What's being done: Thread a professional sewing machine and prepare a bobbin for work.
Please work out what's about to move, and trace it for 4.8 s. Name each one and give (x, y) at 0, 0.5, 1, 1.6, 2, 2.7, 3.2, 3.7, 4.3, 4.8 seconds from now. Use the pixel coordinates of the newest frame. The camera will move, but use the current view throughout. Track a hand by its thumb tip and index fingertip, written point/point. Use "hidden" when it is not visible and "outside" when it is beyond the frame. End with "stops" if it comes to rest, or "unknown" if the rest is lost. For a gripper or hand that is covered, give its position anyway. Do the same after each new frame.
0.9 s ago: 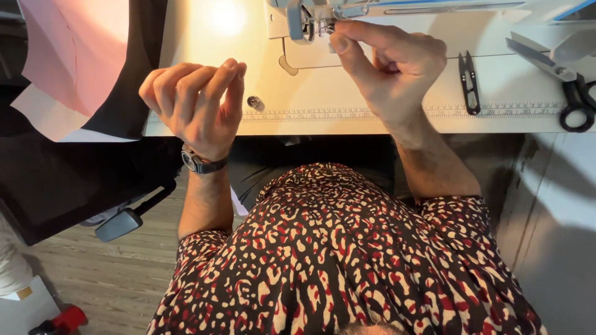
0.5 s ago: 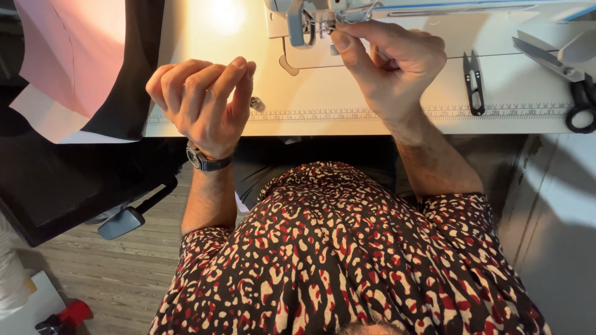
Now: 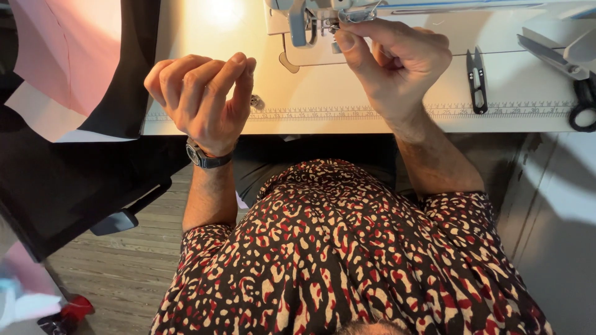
thin sewing thread: (291, 45) (291, 45) (290, 47) (291, 47) (293, 45) (318, 29) hidden hidden hidden (307, 64)
left hand: (250, 58)/(240, 56) (251, 59)/(241, 57) (252, 62)/(242, 60) (254, 61)/(244, 58) (254, 58)/(243, 55) (300, 33)/(296, 29) (198, 14)/(190, 6) (118, 9)/(138, 33) (228, 78)/(228, 78) (280, 111)/(276, 111)
right hand: (342, 38)/(352, 27) (341, 36)/(351, 27) (342, 37)/(353, 30) (341, 39)/(349, 31) (344, 40)/(349, 31) (335, 34)/(343, 25) (392, 25)/(393, 26) outside outside outside/(353, 7)

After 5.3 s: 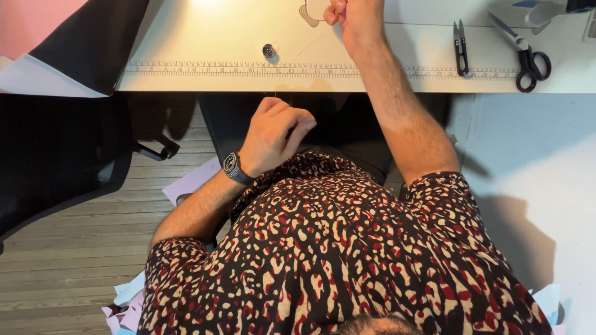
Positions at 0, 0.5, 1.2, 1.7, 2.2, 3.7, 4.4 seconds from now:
black thread snips: (461, 49) (461, 49) (461, 49) hidden hidden (362, 98) (359, 103)
thin sewing thread: (298, 56) (345, 62) hidden hidden hidden (349, 81) (347, 79)
left hand: (310, 123)/(307, 122) (322, 93)/(331, 63) unknown
right hand: outside (353, 53)/(338, 64) (372, 50)/(365, 54) (419, 50)/(428, 60) unknown

